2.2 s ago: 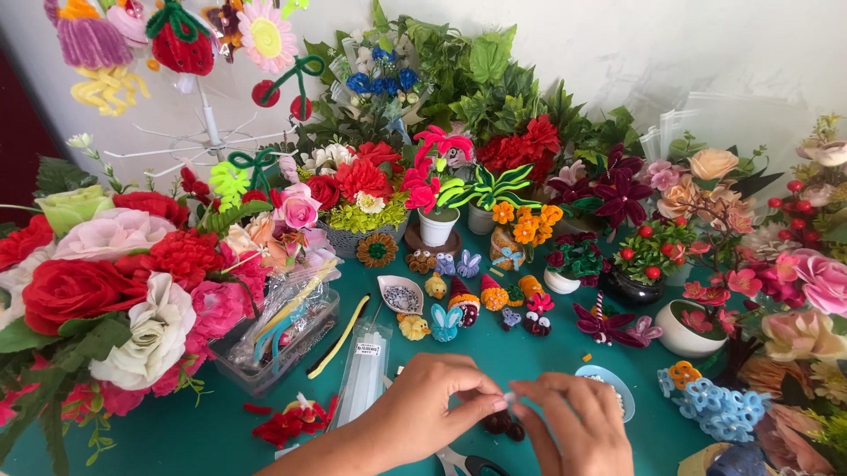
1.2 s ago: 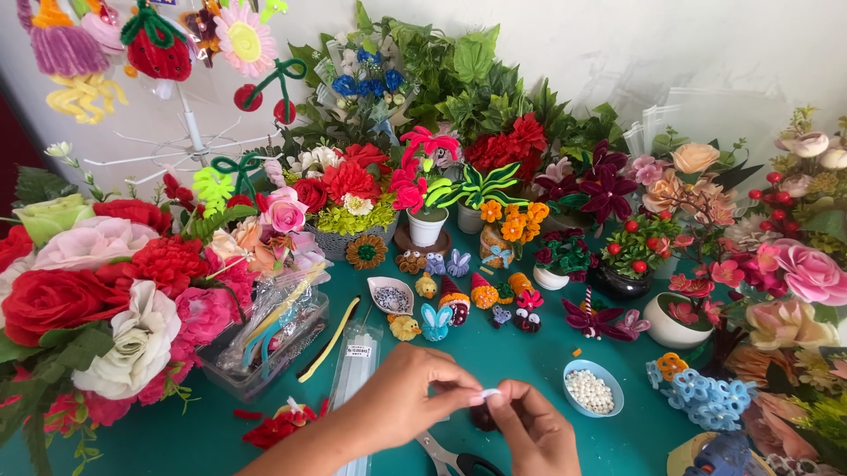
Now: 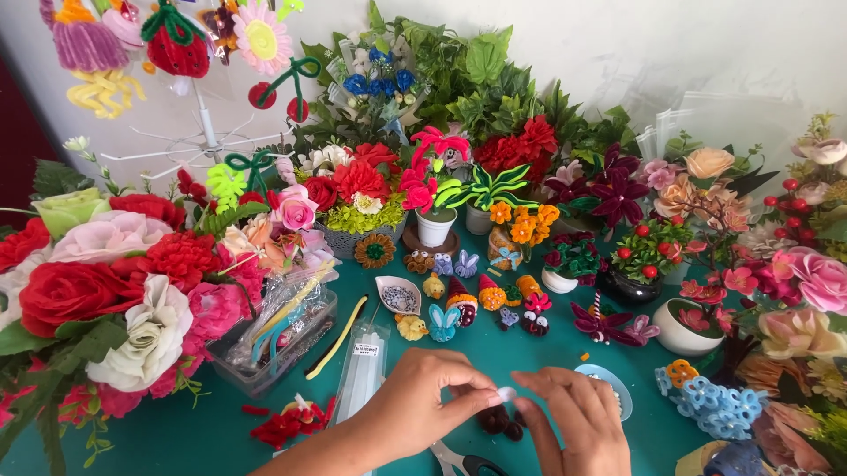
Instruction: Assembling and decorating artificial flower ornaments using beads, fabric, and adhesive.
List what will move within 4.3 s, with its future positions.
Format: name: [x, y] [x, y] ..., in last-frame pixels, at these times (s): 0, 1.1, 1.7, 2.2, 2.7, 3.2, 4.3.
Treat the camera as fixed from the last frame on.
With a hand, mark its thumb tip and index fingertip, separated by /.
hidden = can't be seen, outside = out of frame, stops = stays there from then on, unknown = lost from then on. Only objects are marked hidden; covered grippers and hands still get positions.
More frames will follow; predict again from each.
white pipe cleaner coil: [506, 394] [508, 398] [511, 394] [524, 399] [510, 397] [515, 389] [510, 402]
left hand: [498, 398]/[501, 393] [505, 400]/[508, 397] [501, 393]/[506, 394] [516, 404]/[521, 398] [501, 400]/[506, 399] [503, 391]/[510, 384] [505, 400]/[510, 399]
right hand: [518, 401]/[512, 376] [518, 400]/[519, 401] [524, 399]/[521, 378] [530, 399]/[526, 398] [515, 402]/[512, 395] [532, 392]/[523, 376] [515, 403]/[515, 389]

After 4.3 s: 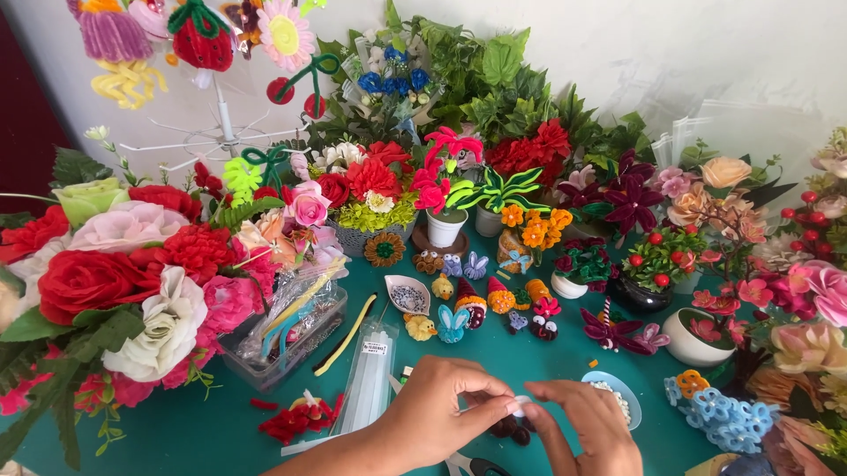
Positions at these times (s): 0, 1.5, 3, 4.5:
white pipe cleaner coil: [520, 405] [509, 408] [503, 415] [523, 389]
large dark brown pipe cleaner coil: [503, 426] [503, 426] [511, 422] [523, 381]
left hand: [516, 403]/[521, 402] [505, 404]/[504, 409] [492, 406]/[494, 408] [516, 396]/[527, 374]
right hand: [525, 406]/[525, 392] [525, 411]/[509, 404] [499, 431]/[504, 406] [530, 391]/[535, 384]

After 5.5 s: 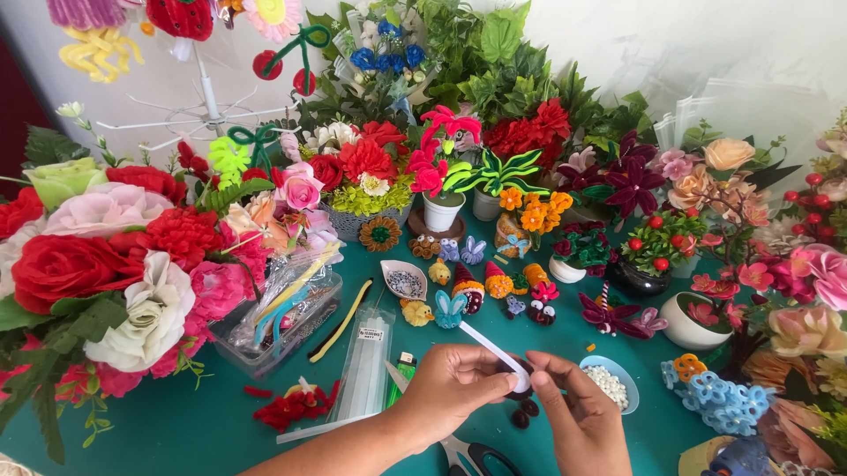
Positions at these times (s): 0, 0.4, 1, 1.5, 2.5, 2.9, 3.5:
white pipe cleaner coil: [520, 379] [517, 380] [516, 385] [506, 386] [517, 382] [509, 382] [496, 380]
large dark brown pipe cleaner coil: [516, 378] [514, 377] [514, 380] [501, 393] [514, 404] stops
left hand: [518, 378]/[526, 370] [518, 384]/[527, 370] [519, 387]/[528, 378] [509, 397]/[507, 354] [514, 389]/[516, 392] [507, 398]/[507, 399] [493, 403]/[487, 410]
right hand: [538, 374]/[528, 356] [535, 375]/[521, 363] [527, 378]/[520, 362] [512, 382]/[501, 374] [523, 374]/[514, 379] [513, 380]/[507, 383] [500, 391]/[497, 381]

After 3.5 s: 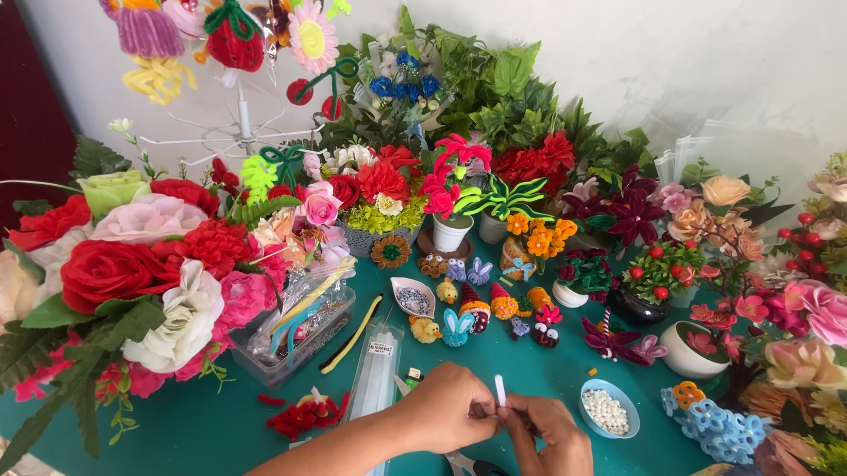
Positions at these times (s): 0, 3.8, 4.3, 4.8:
white pipe cleaner coil: [502, 401] [471, 355] [462, 309] [514, 377]
black-handled scissors: [466, 464] hidden hidden outside
left hand: [498, 422]/[492, 430] [472, 361]/[441, 262] [457, 312]/[463, 299] [511, 384]/[513, 371]

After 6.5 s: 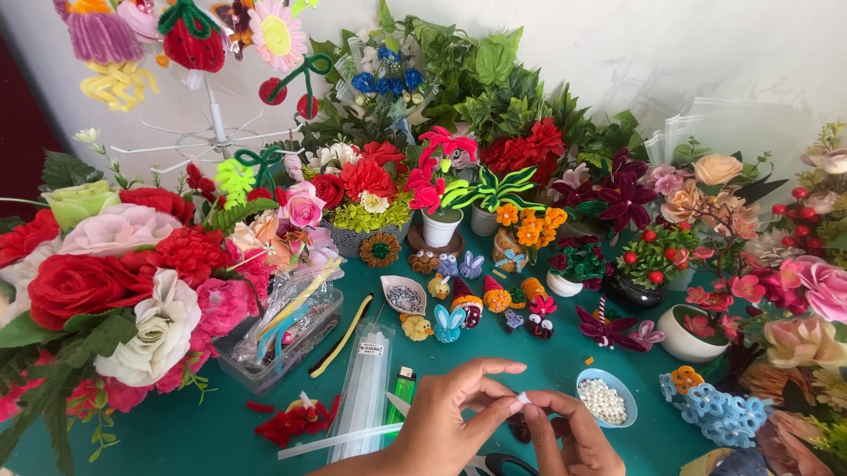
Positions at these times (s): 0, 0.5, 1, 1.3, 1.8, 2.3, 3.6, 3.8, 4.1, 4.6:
white pipe cleaner coil: [521, 399] [526, 405] [529, 406] [534, 406] [527, 412] [519, 393] [517, 400] [516, 399] [515, 401] [495, 419]
left hand: [519, 403]/[523, 365] [512, 429]/[521, 402] [521, 414]/[521, 407] [515, 405]/[523, 387] [520, 413]/[525, 408] [515, 395]/[519, 386] [515, 393]/[522, 395] [516, 393]/[520, 396] [518, 397]/[521, 398] [494, 379]/[496, 344]
right hand: [527, 402]/[524, 396] [525, 411]/[530, 402] [534, 412]/[571, 436] [542, 406]/[576, 422] [531, 409]/[575, 428] [539, 399]/[536, 389] [524, 401]/[523, 412] [531, 399]/[522, 405] [521, 401]/[521, 415] [504, 415]/[501, 426]

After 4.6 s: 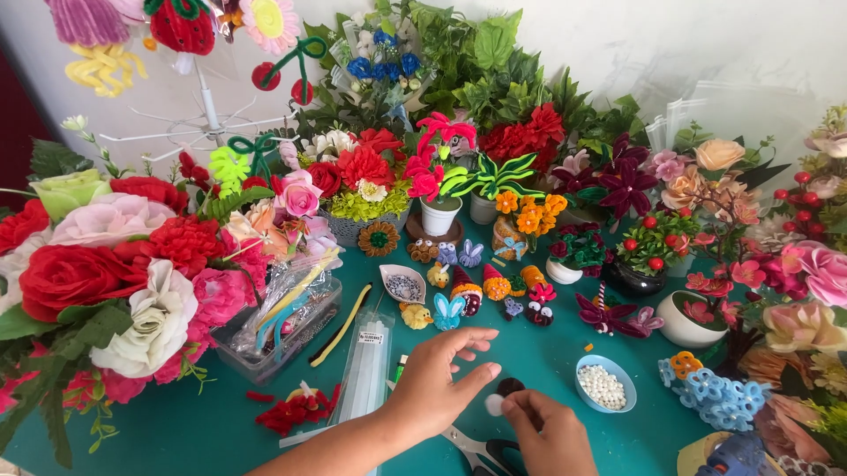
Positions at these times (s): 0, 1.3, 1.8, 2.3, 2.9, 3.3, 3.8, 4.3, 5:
white pipe cleaner coil: [495, 405] [456, 423] [456, 423] [456, 423] [446, 420] [442, 414] [463, 397] [485, 379] [509, 387]
large dark brown pipe cleaner coil: [510, 389] [496, 371] [492, 387] [504, 388] stops
left hand: [494, 365]/[496, 330] [494, 370]/[496, 333] [477, 365]/[474, 350] [452, 415]/[454, 406] [445, 399]/[451, 391] [435, 406]/[452, 391] [432, 405]/[441, 373] [430, 403]/[444, 378] [469, 409]/[464, 379]
right hand: [504, 401]/[501, 411] [499, 396]/[525, 342] [488, 405]/[507, 352] [465, 431]/[468, 413] [457, 427]/[455, 408] [448, 421]/[445, 411] [441, 422]/[430, 399] [491, 382]/[492, 381] [526, 381]/[519, 378]

